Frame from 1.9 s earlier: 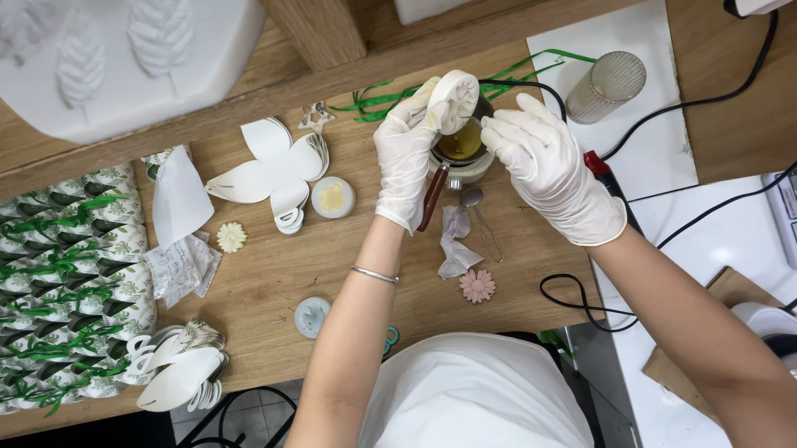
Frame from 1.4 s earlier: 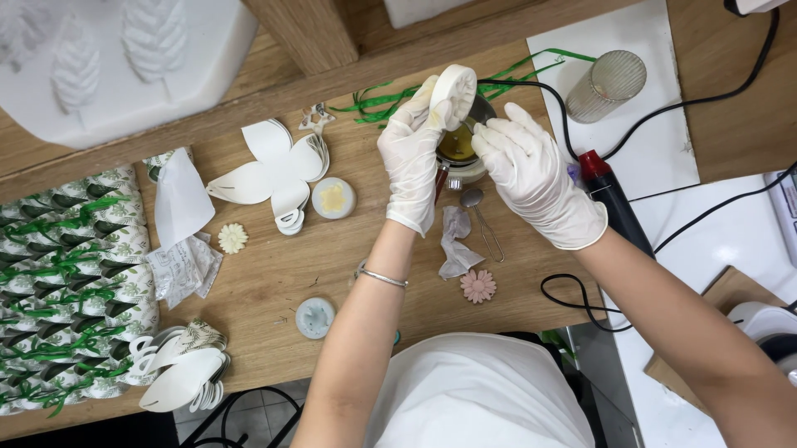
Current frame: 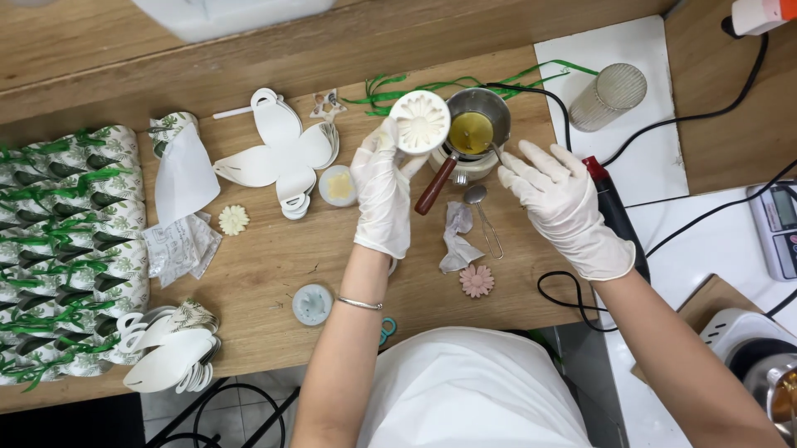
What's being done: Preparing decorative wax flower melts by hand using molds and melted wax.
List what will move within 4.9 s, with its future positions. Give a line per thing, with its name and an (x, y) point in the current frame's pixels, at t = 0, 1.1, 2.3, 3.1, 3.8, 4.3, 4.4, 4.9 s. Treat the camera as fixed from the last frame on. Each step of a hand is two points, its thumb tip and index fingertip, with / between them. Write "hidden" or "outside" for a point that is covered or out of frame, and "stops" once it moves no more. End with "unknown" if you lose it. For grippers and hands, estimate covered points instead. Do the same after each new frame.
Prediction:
round white silicone flower mold: (420, 122) (385, 209) stops
crumpled white tissue: (458, 239) (458, 239) (497, 193) (489, 162) (486, 173) (509, 170) (506, 168) (528, 210)
left hand: (386, 126)/(396, 122) (383, 225)/(376, 219) (371, 276)/(372, 258) (452, 183)/(446, 196) (458, 182)/(452, 194) (458, 181)/(453, 191) (460, 183)/(454, 194) (462, 184)/(444, 199)
right hand: (524, 182)/(506, 169) (488, 187)/(513, 151) (497, 195)/(517, 189) (472, 166)/(497, 165) (471, 175)/(494, 160) (502, 166)/(502, 161) (488, 168)/(498, 161) (522, 223)/(546, 189)

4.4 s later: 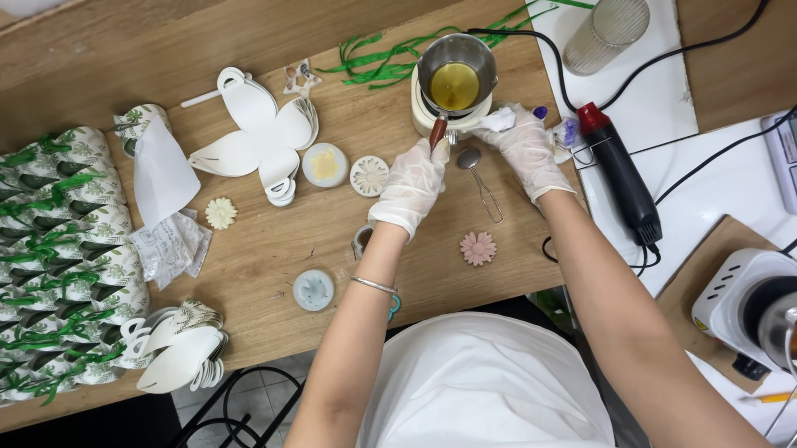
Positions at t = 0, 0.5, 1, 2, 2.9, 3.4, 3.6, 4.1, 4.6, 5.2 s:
round white silicone flower mold: (369, 175) (369, 175) (369, 175) (392, 184) (402, 195) (418, 211) (400, 209) stops
metal spoon with wire handle: (478, 179) (478, 179) (489, 180) (528, 79) (471, 93) (478, 85) (479, 85) (469, 90) (471, 85) (474, 83)
crumpled white tissue: (497, 121) (523, 164) (545, 202) stops
left hand: (448, 141)/(443, 154) (450, 142)/(432, 160) (383, 213)/(359, 190) (409, 212)/(384, 198) (432, 215)/(395, 190) (433, 213)/(414, 209) (426, 151)/(423, 163) (467, 148)/(475, 165) stops
right hand: (478, 123)/(488, 114) (517, 179)/(541, 140) (501, 207)/(512, 200) (536, 116)/(539, 82) (509, 75)/(490, 85) (512, 72)/(497, 80) (514, 75)/(501, 78) (505, 64)/(496, 68) (497, 56)/(491, 63) (501, 58)/(496, 61)

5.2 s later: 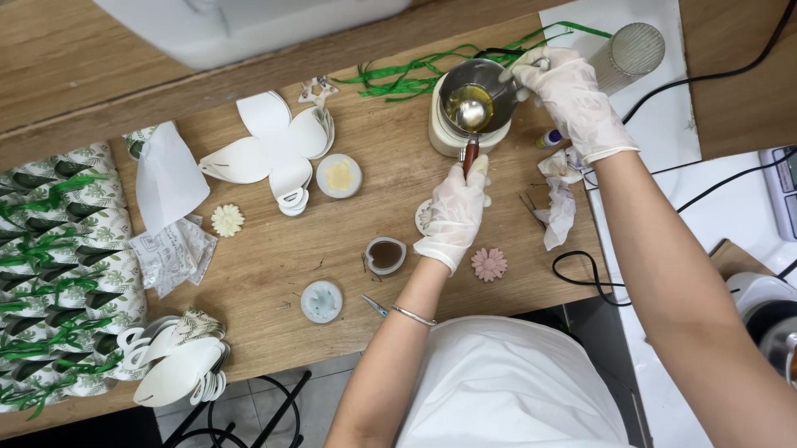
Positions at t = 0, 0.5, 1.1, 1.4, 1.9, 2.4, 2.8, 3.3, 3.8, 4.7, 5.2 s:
small steel pot with wooden handle: (478, 96) (482, 97) (485, 96) (486, 96) (488, 95) (485, 96) (482, 98) (477, 104) (450, 129) stops
metal spoon with wire handle: (493, 96) (495, 98) (510, 84) (508, 92) (514, 95) (514, 96) (512, 96) (525, 129) (473, 199) (454, 194) (453, 193)
left hand: (485, 159)/(481, 174) (485, 160)/(479, 171) (488, 160)/(480, 175) (487, 158)/(479, 173) (487, 158)/(479, 172) (484, 158)/(478, 172) (477, 154)/(476, 183) (437, 141)/(435, 163) (332, 178)/(337, 174) (261, 260)/(284, 249) (267, 257)/(292, 246)
right hand: (518, 72)/(512, 75) (522, 67)/(513, 73) (539, 64)/(532, 67) (530, 80)/(522, 81) (540, 74)/(531, 78) (549, 62)/(537, 77) (562, 57)/(545, 75) (594, 84)/(580, 93) (508, 169)/(493, 181) (478, 179)/(472, 182) (472, 182)/(471, 180)

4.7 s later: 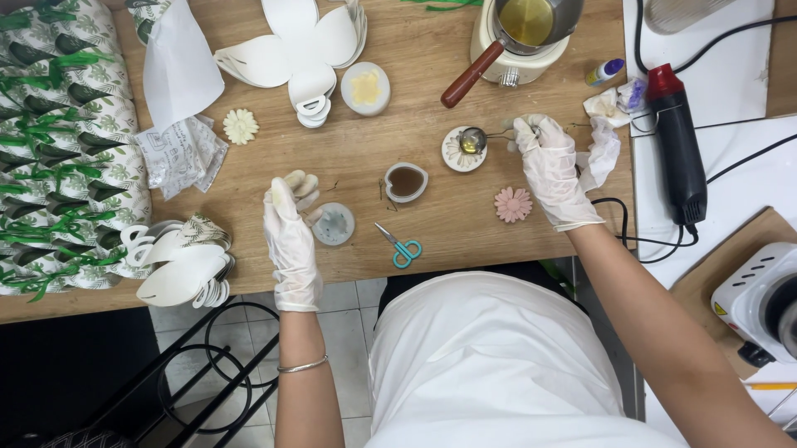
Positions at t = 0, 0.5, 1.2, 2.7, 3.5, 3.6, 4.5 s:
metal spoon with wire handle: (492, 136) (491, 135) (502, 126) (579, 14) (584, 9) stops
left hand: (274, 184)/(298, 177) (281, 182)/(307, 175) (289, 180)/(316, 174) (327, 181)/(341, 179) (404, 187)/(401, 123) (395, 190)/(385, 131) (469, 298)/(451, 281)
right hand: (517, 125)/(509, 127) (510, 127)/(509, 126) (543, 106)/(528, 115) (602, 13)/outside (393, 313)/(414, 309) (390, 322)/(404, 316) (417, 112)/(440, 44)

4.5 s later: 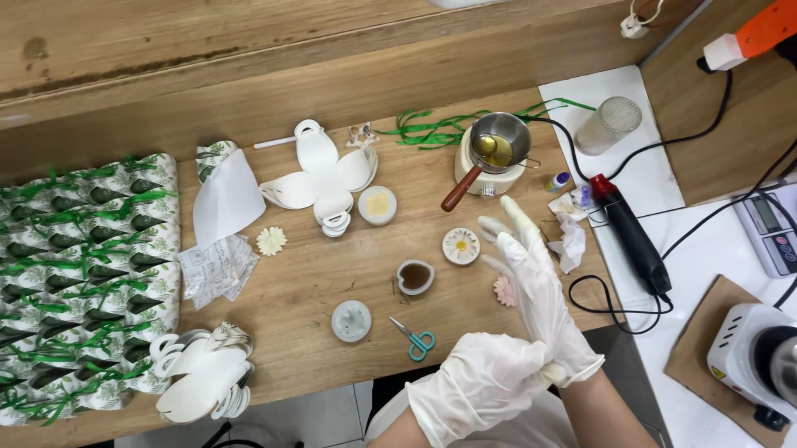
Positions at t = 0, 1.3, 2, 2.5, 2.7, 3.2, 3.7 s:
metal spoon with wire handle: (507, 154) outside outside outside hidden hidden hidden
left hand: (557, 380)/(535, 369) (365, 137)/(351, 116) (380, 181)/(356, 142) (315, 122)/(272, 80) (315, 89)/(236, 15) (322, 2)/outside (360, 29)/outside
right hand: (506, 238)/(507, 202) (466, 21)/(473, 6) (445, 202)/(433, 198) (459, 168)/(448, 161) (446, 104)/(436, 101) outside outside

